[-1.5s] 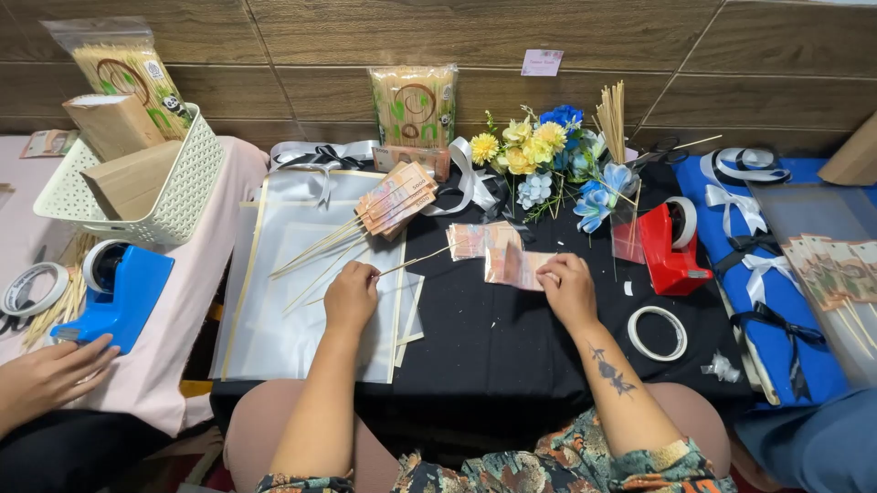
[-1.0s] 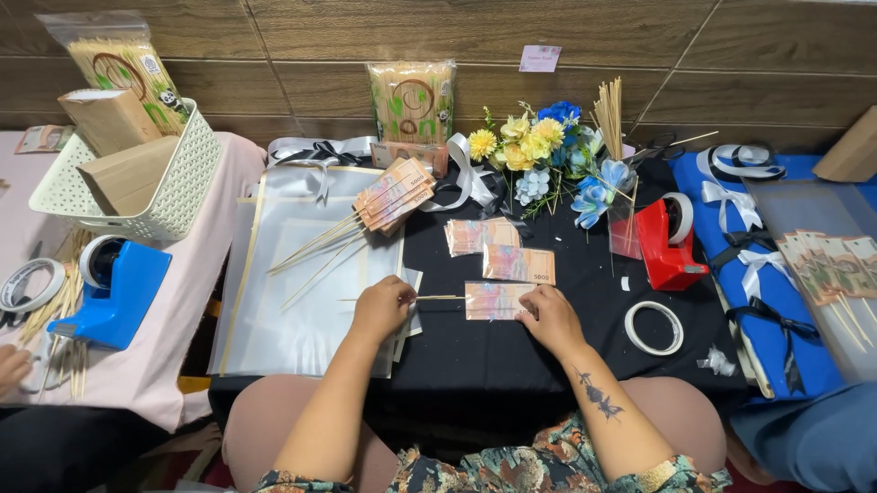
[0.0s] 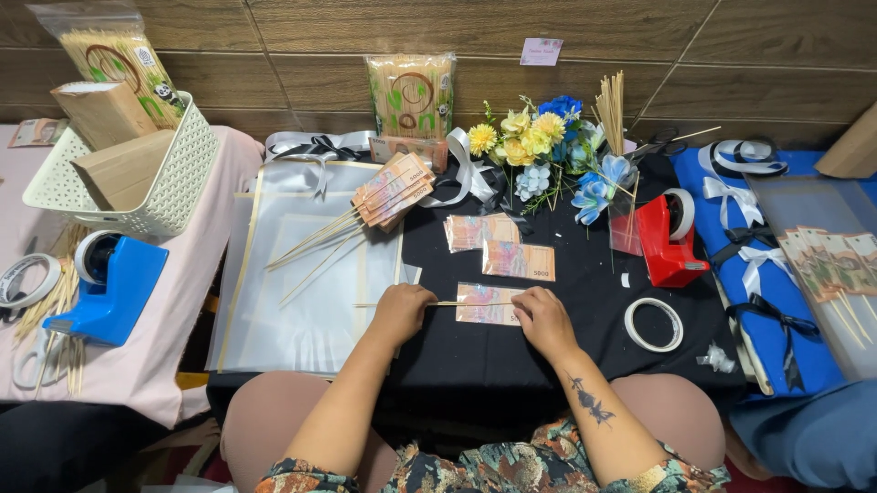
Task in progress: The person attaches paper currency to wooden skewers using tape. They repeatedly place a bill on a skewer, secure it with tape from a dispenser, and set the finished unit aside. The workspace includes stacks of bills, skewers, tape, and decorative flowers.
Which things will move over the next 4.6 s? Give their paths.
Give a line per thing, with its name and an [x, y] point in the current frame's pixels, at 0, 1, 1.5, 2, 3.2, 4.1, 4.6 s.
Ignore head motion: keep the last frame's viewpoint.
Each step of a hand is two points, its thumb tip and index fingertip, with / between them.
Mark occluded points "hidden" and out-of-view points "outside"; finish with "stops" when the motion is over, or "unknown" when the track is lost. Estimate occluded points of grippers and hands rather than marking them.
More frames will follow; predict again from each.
left hand: [422, 306]/[434, 301] [473, 331]/[460, 300] [450, 321]/[443, 284] [465, 338]/[455, 306] [458, 333]/[446, 307] [483, 353]/[466, 310] [482, 349]/[465, 307]

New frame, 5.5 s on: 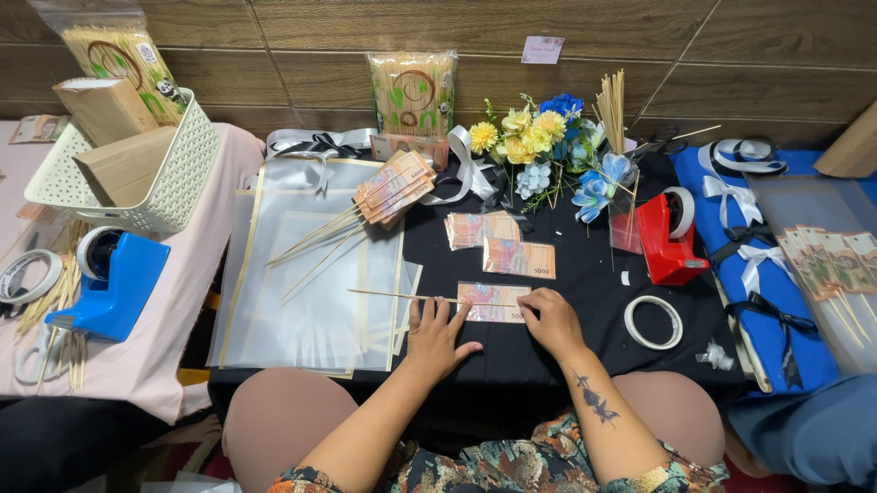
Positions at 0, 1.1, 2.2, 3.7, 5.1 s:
right hand: [522, 310]/[518, 304] [722, 257]/[709, 256] [690, 269]/[692, 268] [515, 304]/[525, 289] [514, 309]/[514, 298]

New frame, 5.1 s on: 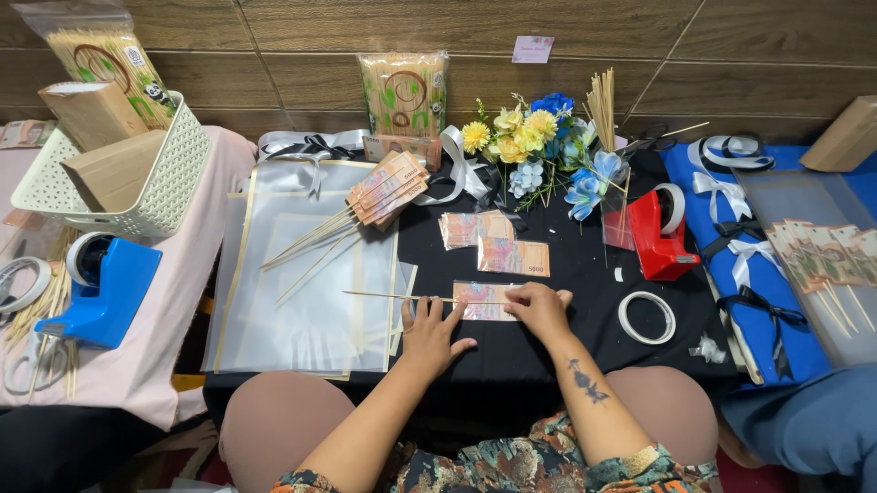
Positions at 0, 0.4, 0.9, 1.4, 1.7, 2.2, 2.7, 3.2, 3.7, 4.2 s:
left hand: [475, 343]/[462, 305] [475, 342]/[463, 299] [473, 342]/[462, 301] [473, 343]/[462, 301] [474, 342]/[463, 300] [473, 340]/[462, 293] [433, 326]/[439, 290] [433, 322]/[448, 299] stops
right hand: [508, 307]/[507, 296] [705, 244]/[697, 231] [684, 238]/[692, 245] [677, 262]/[684, 268] [681, 264]/[684, 266] [661, 264]/[660, 256] [464, 306]/[472, 292] [462, 307]/[470, 294] [461, 307]/[469, 298] [470, 313]/[457, 308]

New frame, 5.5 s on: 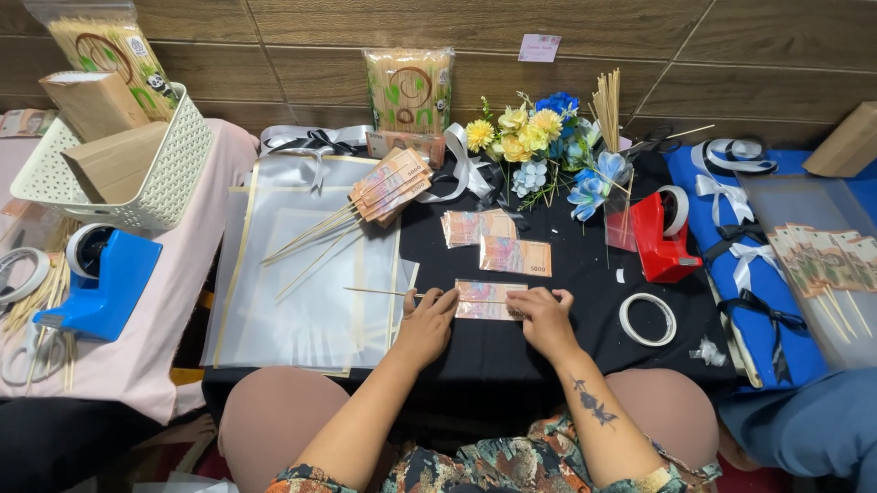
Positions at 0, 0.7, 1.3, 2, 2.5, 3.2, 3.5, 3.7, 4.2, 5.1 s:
orange banknote in clear sleeve: [491, 300] [492, 301] [491, 302] [489, 299] [483, 244] [382, 175] stops
single wooden skewer: [426, 294] [427, 297] [427, 296] [425, 310] [421, 270] [328, 220] stops
left hand: [442, 323]/[457, 306] [449, 331]/[454, 317] [461, 336]/[465, 301] [437, 319]/[438, 300] [419, 273]/[418, 273] [325, 218]/[324, 216] [339, 228]/[336, 216] [362, 247]/[366, 237] [356, 285]/[350, 271] [362, 292]/[354, 289]
right hand: [528, 315]/[506, 309] [520, 318]/[505, 317] [527, 307]/[518, 301] [564, 300]/[551, 294] [561, 302]/[548, 298] [559, 302]/[546, 299] [558, 301]/[545, 299] [558, 300]/[545, 299] [561, 282]/[556, 275] [602, 118]/[602, 110]

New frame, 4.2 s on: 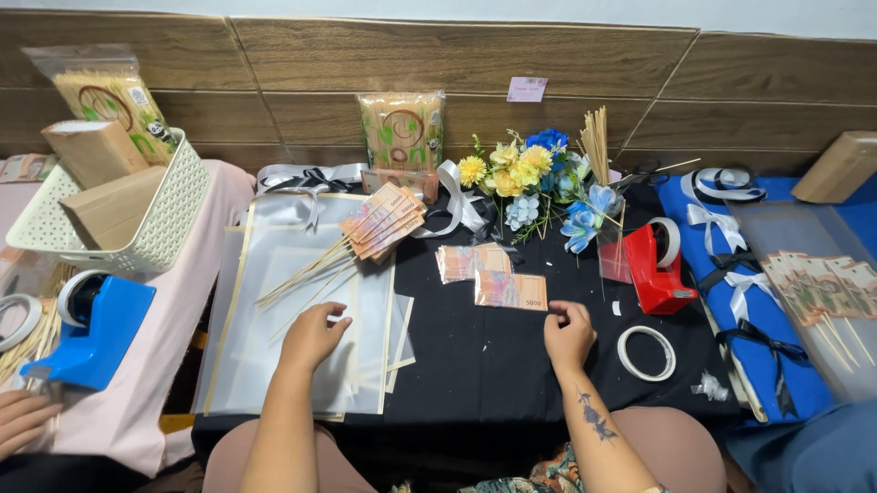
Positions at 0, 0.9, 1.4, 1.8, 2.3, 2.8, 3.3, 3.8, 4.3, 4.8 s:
right hand: [556, 319]/[551, 311] [592, 157]/[592, 150] [588, 148]/[594, 152] [602, 159]/[602, 157] [579, 160]/[590, 155] [597, 154]/[603, 153] [602, 154]/[601, 154] [602, 154]/[600, 156] [584, 159]/[591, 161] [601, 155]/[604, 159]

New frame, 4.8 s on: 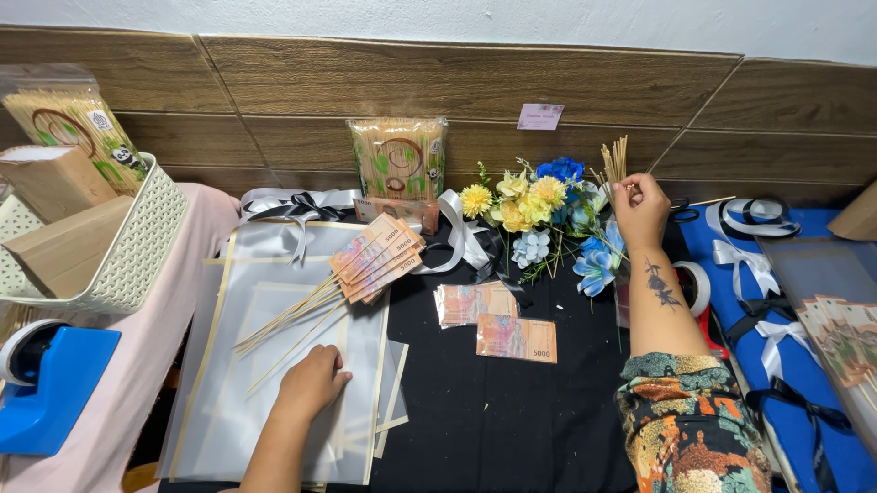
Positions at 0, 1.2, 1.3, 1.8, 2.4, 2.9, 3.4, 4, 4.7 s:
bunch of wooden skewers: hidden hidden hidden [614, 187] [623, 195] [647, 199] [731, 178] [525, 393] [502, 364]
left hand: [346, 373]/[336, 371] [347, 374]/[337, 371] [347, 373]/[337, 370] [346, 373]/[336, 371] [346, 372]/[336, 370] [347, 372]/[337, 369] [345, 373]/[336, 371] [501, 460]/[506, 420] [489, 424]/[500, 393]
right hand: [618, 185]/[621, 190] [638, 183]/[638, 184] [646, 188]/[645, 184] [609, 186]/[604, 185] [623, 185]/[624, 186] [658, 164]/[663, 167] [799, 142]/[810, 156] [542, 345]/[547, 350] [502, 368]/[510, 363]

